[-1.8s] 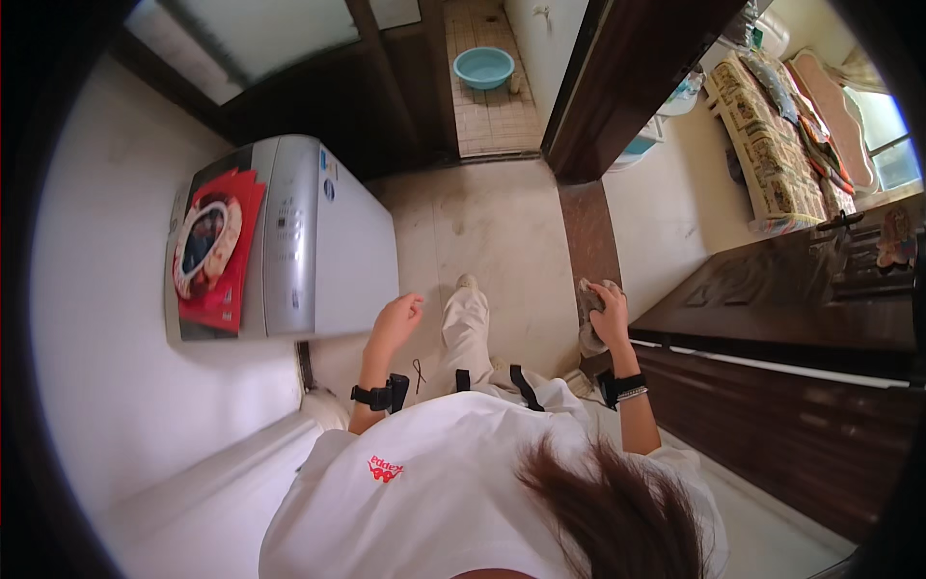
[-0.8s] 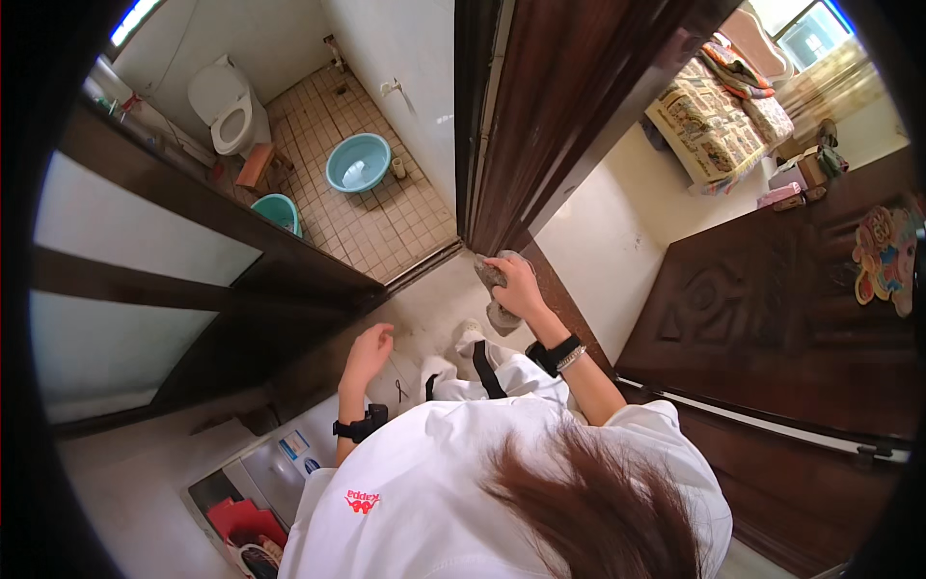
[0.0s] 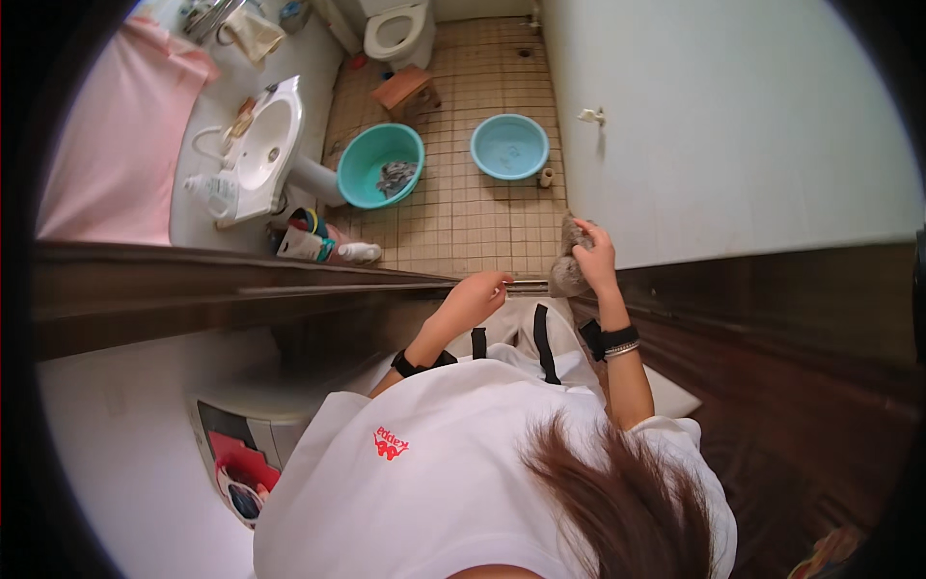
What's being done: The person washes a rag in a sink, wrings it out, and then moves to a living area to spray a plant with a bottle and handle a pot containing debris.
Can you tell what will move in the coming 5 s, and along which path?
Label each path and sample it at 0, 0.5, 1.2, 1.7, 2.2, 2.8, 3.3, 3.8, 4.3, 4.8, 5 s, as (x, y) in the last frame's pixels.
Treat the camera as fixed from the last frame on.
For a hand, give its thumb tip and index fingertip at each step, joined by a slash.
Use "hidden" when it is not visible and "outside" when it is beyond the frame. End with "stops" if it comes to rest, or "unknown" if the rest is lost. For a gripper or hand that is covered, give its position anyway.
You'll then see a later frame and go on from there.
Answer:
gray rag: (570, 258) (540, 166) (496, 118) (410, 90) (343, 98) (279, 109) (251, 134) (254, 140) (252, 144) (261, 141) (262, 142)
left hand: (501, 293)/(507, 281) (497, 227)/(502, 211) (448, 133)/(445, 123) (373, 128)/(366, 126) (349, 106)/(334, 111) (259, 110)/(254, 112) (247, 137)/(244, 140) (255, 143)/(252, 146) stops
right hand: (581, 247)/(578, 222) (550, 150)/(544, 131) (496, 101)/(486, 91) (410, 79)/(400, 72) (344, 92)/(337, 88) (290, 100)/(288, 107) (252, 114)/(252, 121) (244, 131)/(249, 133) (240, 133)/(243, 136) (276, 140)/(278, 137) (265, 150)/(269, 141)

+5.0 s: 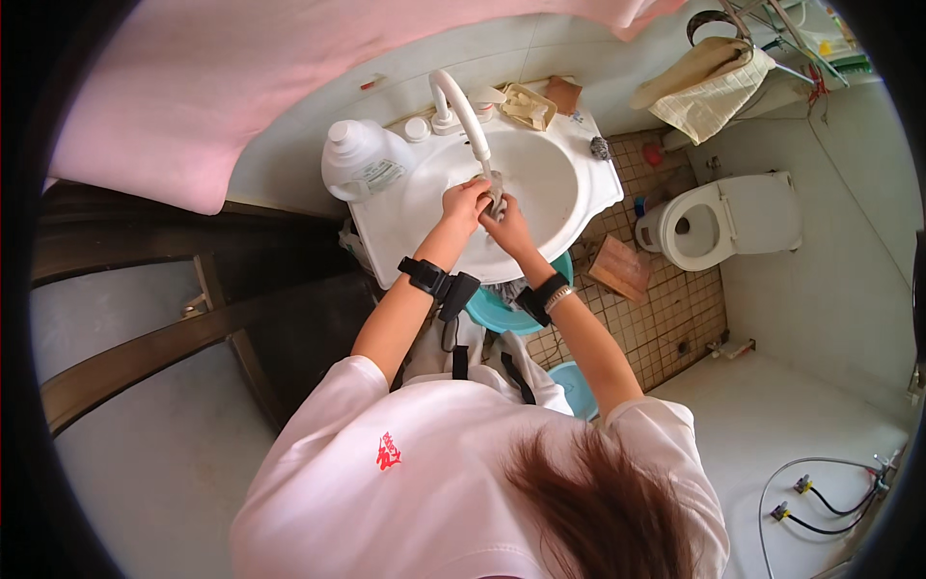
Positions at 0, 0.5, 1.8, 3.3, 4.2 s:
gray rag: (493, 197) (487, 218) (488, 201) (469, 208) (498, 191)
left hand: (487, 182)/(485, 179) (453, 187)/(444, 179) (478, 178)/(472, 180) (437, 174)/(442, 177) (487, 170)/(488, 174)
right hand: (480, 214)/(501, 194) (501, 189)/(502, 187) (495, 177)/(496, 172) (501, 204)/(501, 202) (490, 208)/(507, 179)

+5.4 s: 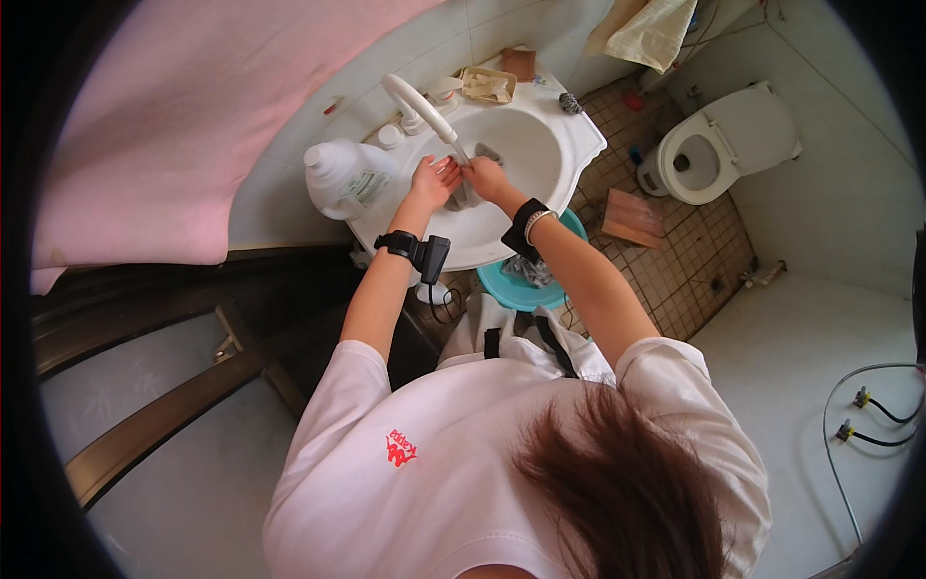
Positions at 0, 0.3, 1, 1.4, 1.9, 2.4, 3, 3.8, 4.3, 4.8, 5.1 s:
gray rag: (467, 185) (461, 187) (479, 166) (462, 188) (455, 199) (459, 195) (468, 207) (466, 201) (492, 184) (484, 182) (483, 177)
left hand: (433, 155)/(450, 158) (455, 162)/(463, 174) (454, 175)/(461, 172) (449, 168)/(466, 164) (437, 173)/(450, 188) (462, 176)/(465, 187) (456, 174)/(457, 189) (419, 204)/(423, 206) (439, 175)/(452, 188) (463, 180)/(465, 177) (465, 159)/(467, 159)
right hand: (460, 169)/(466, 171) (459, 175)/(462, 179) (464, 182)/(473, 180) (475, 170)/(473, 180) (466, 172)/(464, 178) (467, 181)/(470, 199) (468, 181)/(466, 196) (503, 176)/(509, 159) (469, 191)/(471, 165) (472, 225)/(463, 191) (475, 217)/(473, 181)

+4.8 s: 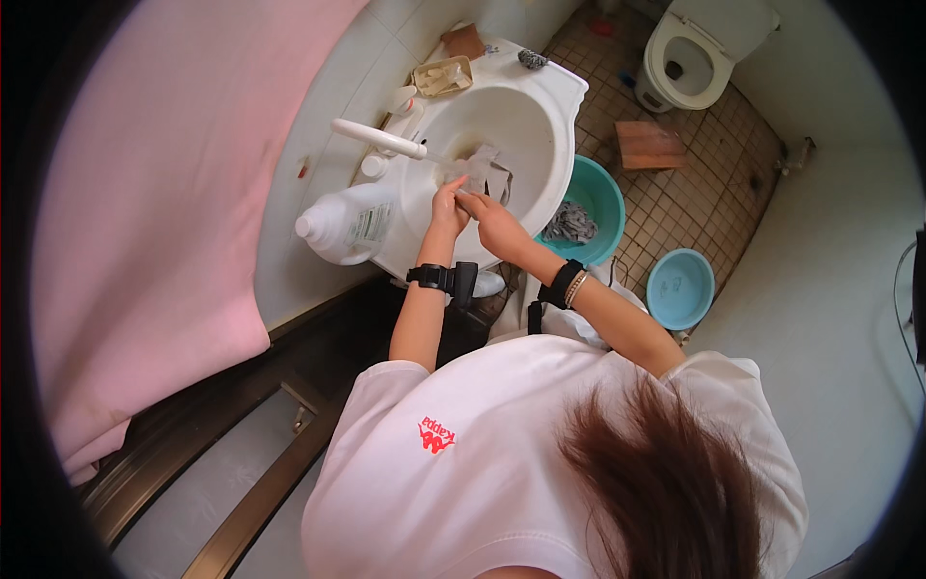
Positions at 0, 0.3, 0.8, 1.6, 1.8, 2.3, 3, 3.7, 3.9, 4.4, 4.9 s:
gray rag: (480, 174) (477, 169) (474, 170) (462, 168) (460, 173) (445, 188) (481, 195) (478, 192) stops
left hand: (460, 178)/(462, 173) (453, 157)/(456, 156) (437, 149)/(447, 142) (423, 154)/(434, 139) (423, 159)/(433, 142) (410, 187)/(422, 170) (449, 199)/(461, 205) (456, 180)/(446, 176) (459, 175)/(450, 172) (457, 168)/(458, 163) (452, 175)/(450, 166)
right hand: (484, 222)/(461, 194) (484, 213)/(466, 180) (481, 217)/(461, 185) (483, 183)/(482, 176) (483, 172)/(479, 178) (463, 175)/(460, 172) (479, 180)/(476, 181) (490, 205)/(490, 203) (487, 207)/(491, 200) (492, 208)/(497, 194) (501, 202)/(507, 184)

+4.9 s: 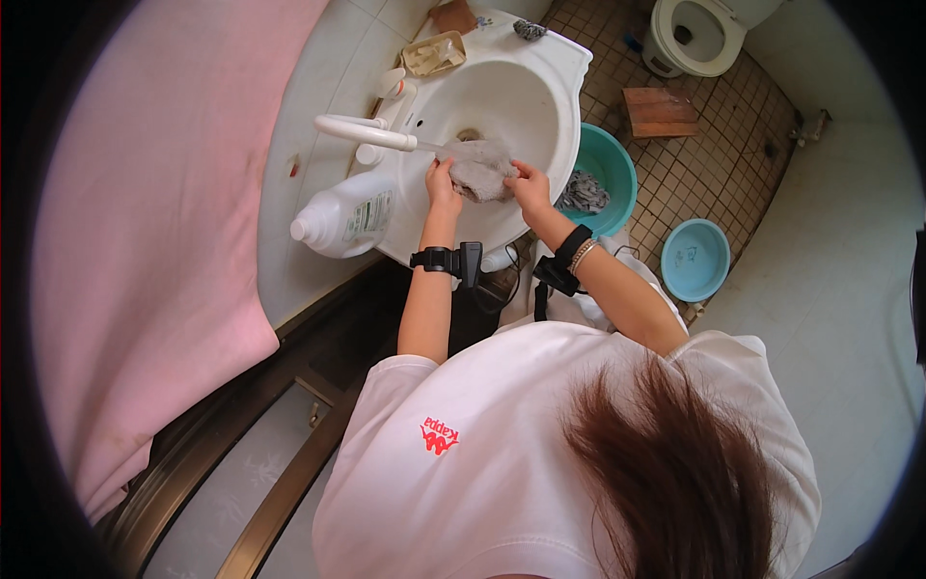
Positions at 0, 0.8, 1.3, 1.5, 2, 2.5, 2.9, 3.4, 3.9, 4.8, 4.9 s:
gray rag: (479, 169) (480, 167) (481, 170) (481, 169) (475, 181) (483, 175) (497, 177) (485, 171) (492, 177) stops
left hand: (451, 157)/(449, 147) (450, 156)/(449, 147) (459, 154)/(470, 146) (462, 159)/(473, 151) (440, 174)/(452, 166) (470, 169)/(456, 163) (484, 162)/(493, 161) (476, 171)/(462, 153) (472, 160)/(471, 161) stops
right hand: (504, 182)/(510, 163) (506, 175)/(510, 159) (483, 158)/(481, 156) (480, 154)/(475, 156) (498, 150)/(493, 152) (491, 150)/(494, 147) (497, 142)/(498, 138) (490, 157)/(491, 159) (489, 165)/(487, 169) stops

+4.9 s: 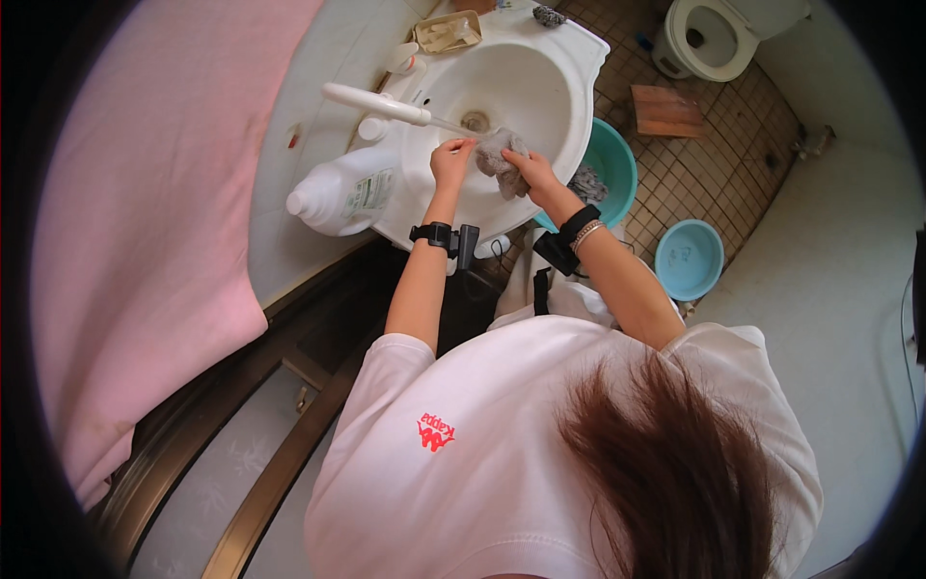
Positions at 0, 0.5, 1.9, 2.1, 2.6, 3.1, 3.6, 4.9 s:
gray rag: (502, 161) (511, 162) (481, 143) (478, 141) (480, 155) (486, 160) (482, 165) (494, 144)
left hand: (475, 139)/(472, 142) (488, 133)/(485, 141) (451, 136)/(467, 131) (450, 138)/(468, 132) (447, 152)/(458, 147) (477, 140)/(484, 142) (496, 156)/(493, 162) (463, 133)/(461, 127)
right hand: (505, 151)/(501, 153) (516, 149)/(513, 153) (492, 148)/(491, 136) (487, 145)/(488, 134) (516, 124)/(514, 126) (483, 149)/(492, 144) (488, 160)/(493, 162) (520, 166)/(517, 170)

